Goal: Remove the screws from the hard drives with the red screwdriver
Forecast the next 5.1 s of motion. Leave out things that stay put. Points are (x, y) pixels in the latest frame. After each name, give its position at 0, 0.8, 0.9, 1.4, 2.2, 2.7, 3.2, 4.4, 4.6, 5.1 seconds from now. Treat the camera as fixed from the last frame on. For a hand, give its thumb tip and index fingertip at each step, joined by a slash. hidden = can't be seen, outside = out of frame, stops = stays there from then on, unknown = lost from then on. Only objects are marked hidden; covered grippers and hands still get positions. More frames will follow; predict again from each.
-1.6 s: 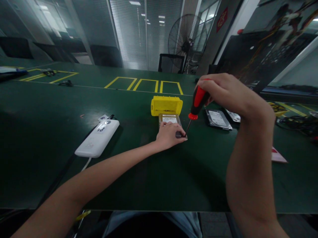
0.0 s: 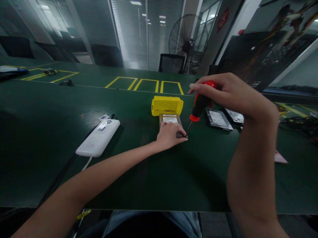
right hand: (192, 89)/(192, 98) (193, 84)/(197, 98) (196, 80)/(197, 97) (207, 82)/(196, 90) (205, 89)/(200, 89) (195, 89)/(197, 91) (206, 84)/(200, 88) (199, 83)/(196, 92) (196, 85)/(196, 94) (190, 89)/(195, 97)

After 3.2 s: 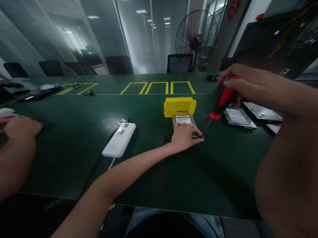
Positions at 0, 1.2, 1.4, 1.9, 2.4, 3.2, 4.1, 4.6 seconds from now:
right hand: (224, 81)/(217, 86) (217, 81)/(214, 91) (214, 84)/(213, 93) (208, 88)/(212, 96) (208, 87)/(212, 94) (211, 91)/(207, 89) (207, 94)/(214, 93) (203, 95)/(214, 97)

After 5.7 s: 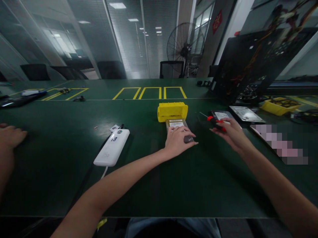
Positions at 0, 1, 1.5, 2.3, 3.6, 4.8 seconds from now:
red and black screwdriver: (215, 122) (195, 124) (195, 124) (195, 124) (188, 127) (240, 118)
hard drive with white label: (179, 130) (179, 132) (166, 133) (140, 119) (137, 115) (137, 115)
left hand: (198, 142)/(195, 137) (177, 147)/(169, 127) (159, 147)/(157, 130) (136, 131)/(133, 123) (161, 112)/(161, 106) (162, 113)/(160, 108)
right hand: (218, 122)/(221, 120) (188, 148)/(188, 133) (172, 148)/(171, 133) (141, 129)/(150, 125) (184, 135)/(184, 126) (240, 124)/(243, 117)

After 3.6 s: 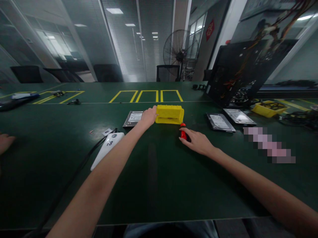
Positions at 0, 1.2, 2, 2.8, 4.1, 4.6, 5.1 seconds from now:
red and black screwdriver: (183, 130) (232, 121) (230, 127) stops
hard drive with white label: (221, 122) (221, 122) (221, 122) (221, 122) (218, 122) (214, 127) (195, 155)
left hand: (158, 115)/(157, 109) (158, 117)/(157, 111) (158, 120)/(155, 110) (157, 120)/(156, 118) stops
right hand: (181, 138)/(180, 129) (233, 126)/(235, 119) (203, 122)/(214, 117) (207, 119)/(225, 115) (209, 120)/(227, 117) (204, 129)/(221, 124) (188, 161)/(204, 148)

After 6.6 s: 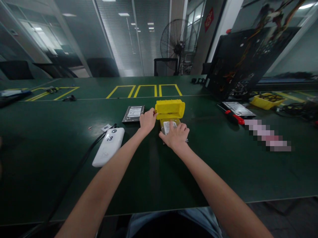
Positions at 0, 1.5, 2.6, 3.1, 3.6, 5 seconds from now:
red and black screwdriver: (233, 116) (227, 115) (211, 146) (217, 149) (224, 147) (175, 117)
hard drive with white label: (173, 130) (173, 131) (176, 135) (176, 137) (175, 140) (175, 141)
left hand: (157, 114)/(156, 113) (167, 127)/(162, 118) (171, 132)/(166, 120) (172, 134)/(167, 122) (171, 136)/(167, 125) (168, 164)/(168, 149)
right hand: (160, 131)/(174, 121) (225, 117)/(233, 113) (195, 132)/(188, 134) (194, 136)/(184, 137) (197, 137)/(185, 140) (174, 106)/(180, 104)

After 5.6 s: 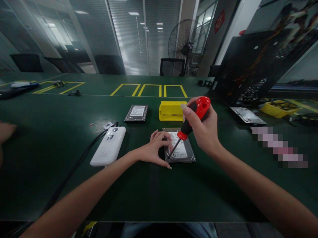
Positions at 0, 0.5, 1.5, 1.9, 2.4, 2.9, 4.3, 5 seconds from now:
red and black screwdriver: (188, 126) (187, 127) (184, 129) (181, 127) (184, 127) (184, 126) (183, 127) (181, 127)
right hand: (181, 109)/(186, 109) (180, 112)/(187, 109) (176, 118)/(188, 107) (187, 108)/(181, 96) (199, 95)/(180, 103) (206, 93)/(177, 106) (204, 93)/(176, 101) (195, 98)/(175, 100)

